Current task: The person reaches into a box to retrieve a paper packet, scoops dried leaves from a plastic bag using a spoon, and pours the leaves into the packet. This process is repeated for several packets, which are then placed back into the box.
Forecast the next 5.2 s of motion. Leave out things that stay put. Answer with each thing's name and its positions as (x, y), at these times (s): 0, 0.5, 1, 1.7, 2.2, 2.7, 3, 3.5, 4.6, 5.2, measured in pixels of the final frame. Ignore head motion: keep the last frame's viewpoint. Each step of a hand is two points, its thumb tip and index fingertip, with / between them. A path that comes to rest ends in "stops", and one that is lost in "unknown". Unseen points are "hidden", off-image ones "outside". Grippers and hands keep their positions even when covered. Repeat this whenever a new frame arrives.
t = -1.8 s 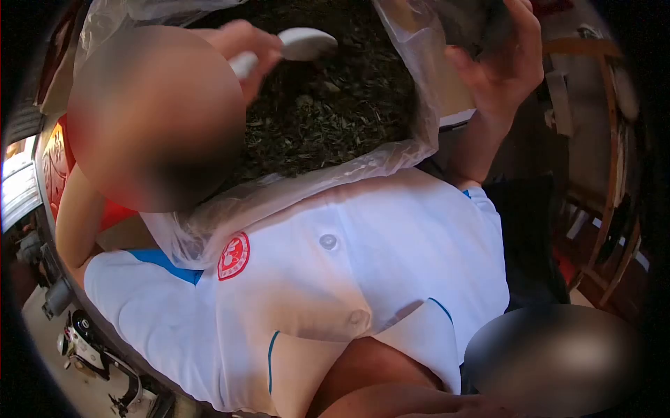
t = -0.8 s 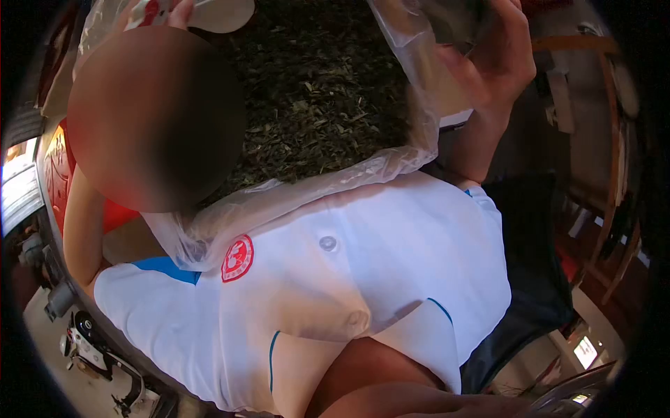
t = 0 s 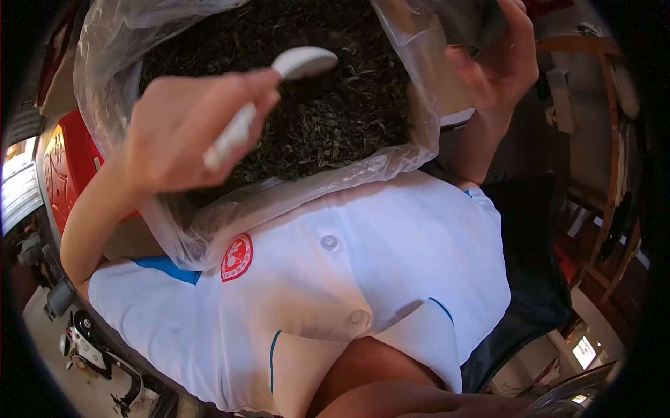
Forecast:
white Hello Kitty spoon: (274, 75) (253, 17) (303, 46) (218, 76) (117, 122) (121, 86) (123, 64) (108, 54) (137, 39) (116, 73)
brown paper packet: (469, 21) (463, 17) (469, 25) (473, 24) (229, 26) (247, 39) (260, 22) (252, 15) (234, 19) (228, 3)
left hand: (256, 102)/(283, 82) (251, 26)/(276, 2) (298, 37)/(305, 43) (172, 66)/(197, 73) (78, 143)/(97, 123) (74, 103)/(93, 90) (70, 88)/(87, 66) unknown
right hand: (446, 65)/outside (441, 57)/outside (447, 67)/outside (420, 57)/outside (242, 64)/(204, 1) (247, 80)/(221, 22) (253, 65)/outside (249, 58)/outside (235, 58)/outside (250, 44)/outside

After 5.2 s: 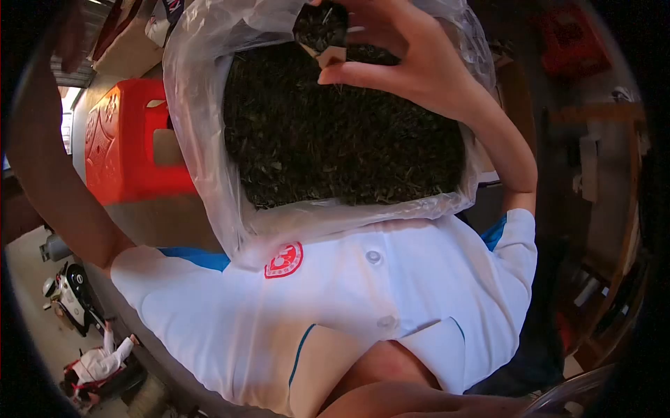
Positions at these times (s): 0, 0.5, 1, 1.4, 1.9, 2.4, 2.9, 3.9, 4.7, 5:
white Hello Kitty spoon: (216, 57) (196, 72) (211, 112) (221, 101) (229, 91) stops
brown paper packet: (325, 33) (437, 29) (520, 73) (476, 74) (469, 63) (466, 63) (456, 62) (460, 64) hidden hidden
right hand: (336, 73)/(326, 8) (431, 57)/outside (521, 65)/(538, 54) (461, 72)/(482, 63) (455, 60)/(479, 55) (457, 58)/(478, 53) (455, 55)/(474, 50) (456, 63)/(482, 53) outside outside

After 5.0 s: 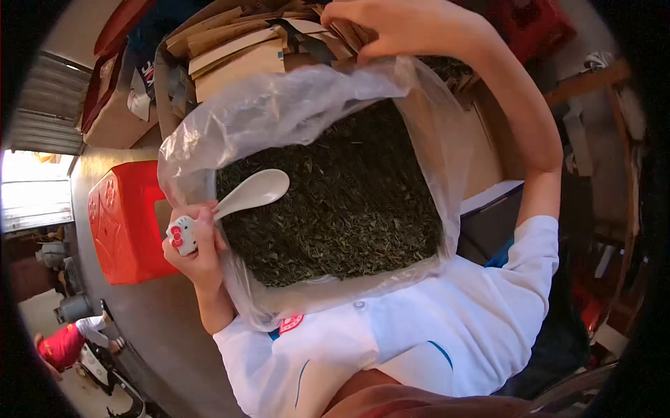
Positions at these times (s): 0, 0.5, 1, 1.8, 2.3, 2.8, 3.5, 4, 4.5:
white Hello Kitty spoon: (225, 207) (225, 208) (215, 187) (281, 175) (243, 176) (195, 183) (245, 184) (262, 172) (211, 150)
brown paper packet: (337, 40) (308, 54) (341, 77) (448, 178) (362, 166) (282, 202) (324, 191) (322, 186) (312, 166)
left hand: (202, 210)/(208, 213) (204, 211)/(211, 208) (197, 198)/(196, 188) (274, 162)/(274, 163) (201, 169)/(218, 164) (148, 202)/(161, 179) (156, 145)/(168, 172) (133, 149)/(146, 176) (109, 148)/(122, 174)
right hand: (363, 49)/(350, 25) (331, 74)/(307, 33) (335, 30)/outside (410, 171)/(476, 89) (359, 189)/(350, 124) (305, 221)/(289, 166) (331, 215)/(333, 161) (329, 208)/(333, 156) (324, 197)/(318, 138)

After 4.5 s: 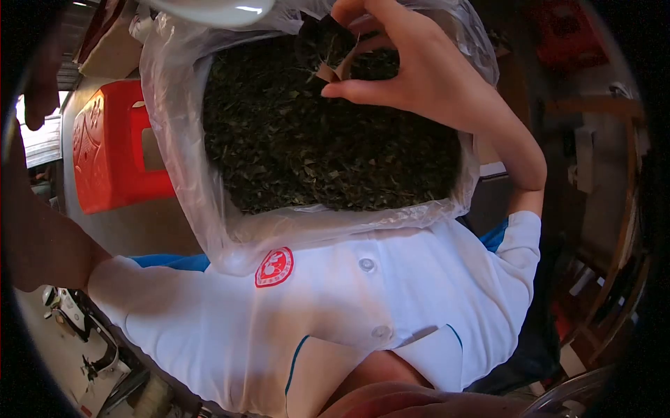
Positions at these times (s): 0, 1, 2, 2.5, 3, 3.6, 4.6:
white Hello Kitty spoon: (209, 8) (200, 85) (200, 85) (211, 83) (226, 73) (228, 77) (211, 61)
brown paper packet: (330, 50) (485, 57) (456, 59) hidden hidden hidden hidden
left hand: outside/(97, 25) (169, 58)/(176, 69) (173, 61)/(177, 75) (181, 63)/(184, 75) (204, 60)/(210, 73) (216, 68)/(217, 79) (194, 52)/(201, 58)
right hand: (337, 91)/(342, 28) (497, 41)/(521, 39) (450, 61)/(469, 50) (503, 58)/(523, 63) outside (183, 4)/outside unknown

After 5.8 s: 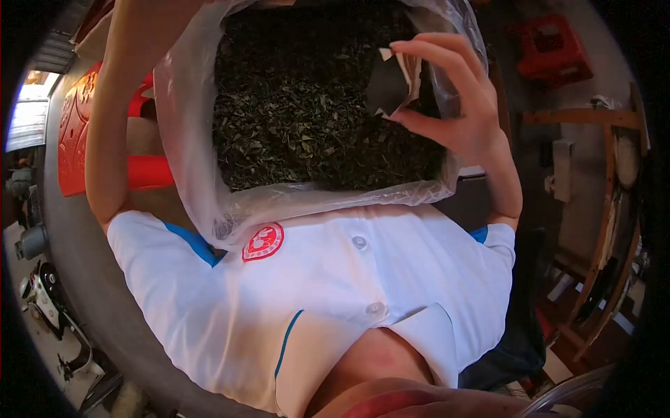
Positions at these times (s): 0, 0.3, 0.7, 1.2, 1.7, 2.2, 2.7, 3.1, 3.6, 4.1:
white Hello Kitty spoon: (264, 49) (269, 48) (240, 74) (270, 84) (288, 66) (233, 56) (215, 54) (221, 43) (227, 40) (259, 47)
brown paper packet: (396, 82) (415, 65) (405, 79) (405, 80) (422, 74) (369, 73) (348, 72) stops
left hand: outside (254, 70)/(275, 44) (235, 78)/(240, 64) (284, 79)/(273, 92) (287, 55)/(288, 62) (188, 58)/(208, 52) (171, 55)/(192, 48) (182, 38)/(204, 32) (179, 30)/(193, 16) outside/(216, 8)
right hand: (398, 109)/(399, 51) (412, 90)/(424, 31) (405, 103)/(415, 51) (399, 102)/(412, 52) (404, 98)/(429, 44) (376, 96)/(377, 42) (351, 95)/(345, 44) (350, 93)/(350, 44) stops

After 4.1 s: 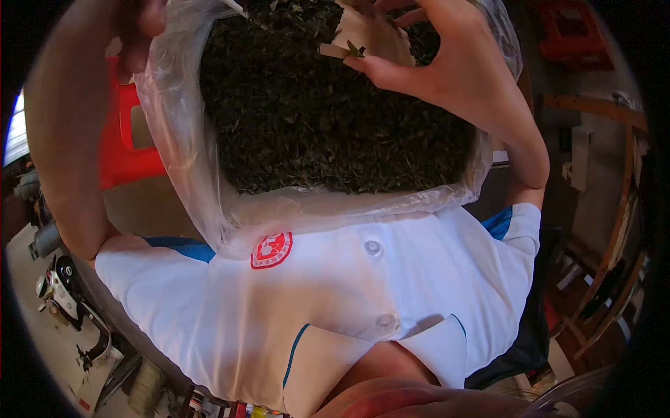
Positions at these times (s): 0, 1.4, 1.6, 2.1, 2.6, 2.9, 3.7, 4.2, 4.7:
white Hello Kitty spoon: (239, 10) (257, 4) outside outside outside hidden (140, 78) (137, 82) (133, 85)
brown paper packet: (368, 37) (353, 25) (347, 16) (362, 18) outside outside (514, 62) (490, 58) (489, 56)
right hand: (368, 62)/outside (360, 55)/outside (355, 53)/outside (372, 64)/outside (386, 46)/outside (413, 48)/outside (517, 62)/(532, 59) (483, 57)/(501, 51) (482, 57)/(500, 49)

